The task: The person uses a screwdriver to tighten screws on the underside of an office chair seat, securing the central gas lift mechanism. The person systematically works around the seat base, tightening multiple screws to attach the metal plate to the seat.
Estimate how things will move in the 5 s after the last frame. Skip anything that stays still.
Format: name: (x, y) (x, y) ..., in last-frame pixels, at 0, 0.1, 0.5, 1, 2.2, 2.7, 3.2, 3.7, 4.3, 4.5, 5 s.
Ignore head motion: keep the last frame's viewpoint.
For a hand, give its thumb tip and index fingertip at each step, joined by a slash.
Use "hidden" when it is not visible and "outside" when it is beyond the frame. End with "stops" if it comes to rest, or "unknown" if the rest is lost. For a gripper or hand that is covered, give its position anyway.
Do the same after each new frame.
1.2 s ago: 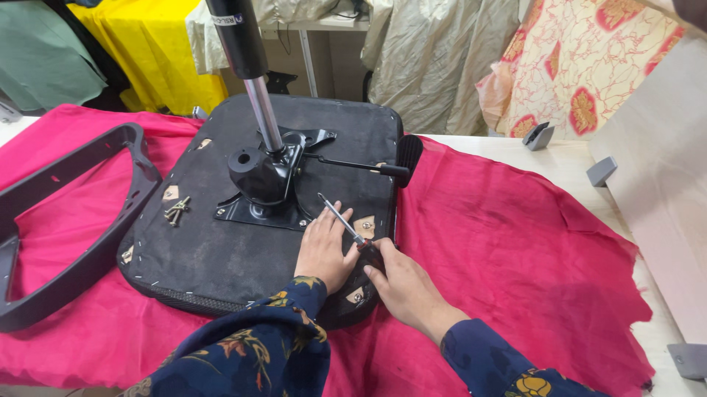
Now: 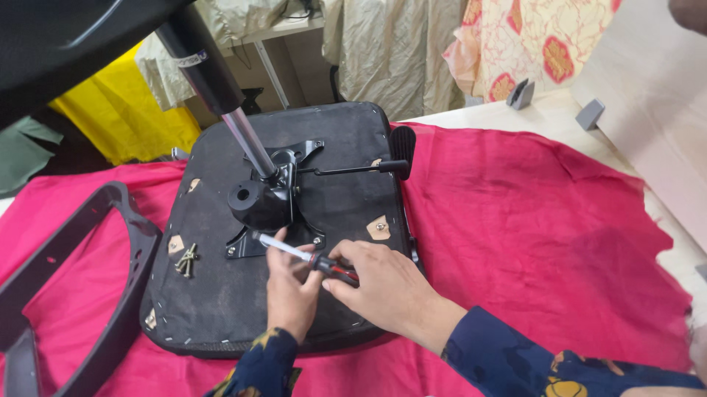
screwdriver with black and red handle: (314, 260) (302, 273) (284, 236) (303, 218) (332, 261) (330, 267) (328, 264) stops
left hand: (318, 265)/(281, 234) (299, 284)/(256, 259) (251, 259)/(235, 237) (313, 257)/(305, 230) (307, 258)/(307, 234) (296, 271)/(296, 247) (195, 260)/(170, 241) (211, 253)/(207, 247) (221, 246)/(216, 245) (217, 244)/(212, 248) (214, 244)/(210, 251)
right hand: (329, 282)/(338, 262) (323, 283)/(321, 256) (286, 234)/(294, 212) (302, 211)/(304, 186) (350, 284)/(345, 256) (342, 288)/(350, 269) (340, 287)/(352, 271) (338, 286)/(350, 269) (340, 285)/(350, 268) (339, 285)/(353, 271) (339, 285)/(358, 276)

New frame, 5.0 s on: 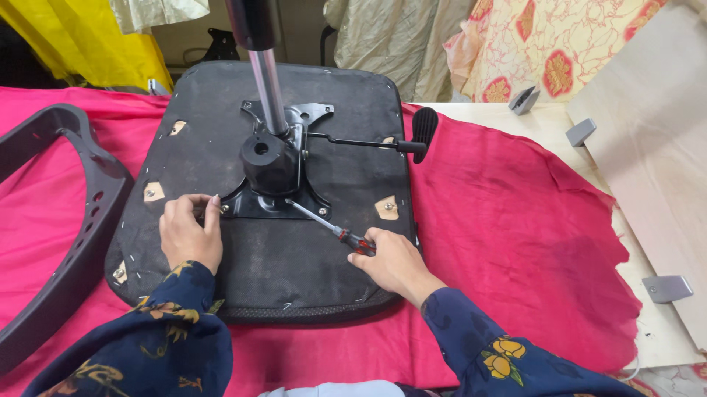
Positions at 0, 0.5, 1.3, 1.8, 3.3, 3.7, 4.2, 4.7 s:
screwdriver with black and red handle: (338, 232) (281, 243) (276, 238) (278, 233) (206, 114) (205, 50) (212, 49) (214, 52)
bunch of metal screws: hidden hidden (213, 218) hidden (190, 209) stops
single metal screw: hidden hidden hidden hidden (234, 124) (251, 94) (261, 98) (266, 103)
left hand: (216, 200)/(210, 207) (229, 208)/(224, 209) (242, 221)/(222, 191) (223, 217)/(226, 211) (234, 127)/(237, 116) (249, 98)/(252, 86) (258, 101)/(262, 92) (263, 104)/(266, 94)
right hand: (351, 259)/(369, 252) (285, 272)/(311, 269) (274, 269)/(307, 270) (278, 262)/(310, 266) (213, 136)/(229, 114) (212, 57)/(209, 28) (223, 45)/(207, 10) (224, 45)/(210, 4)

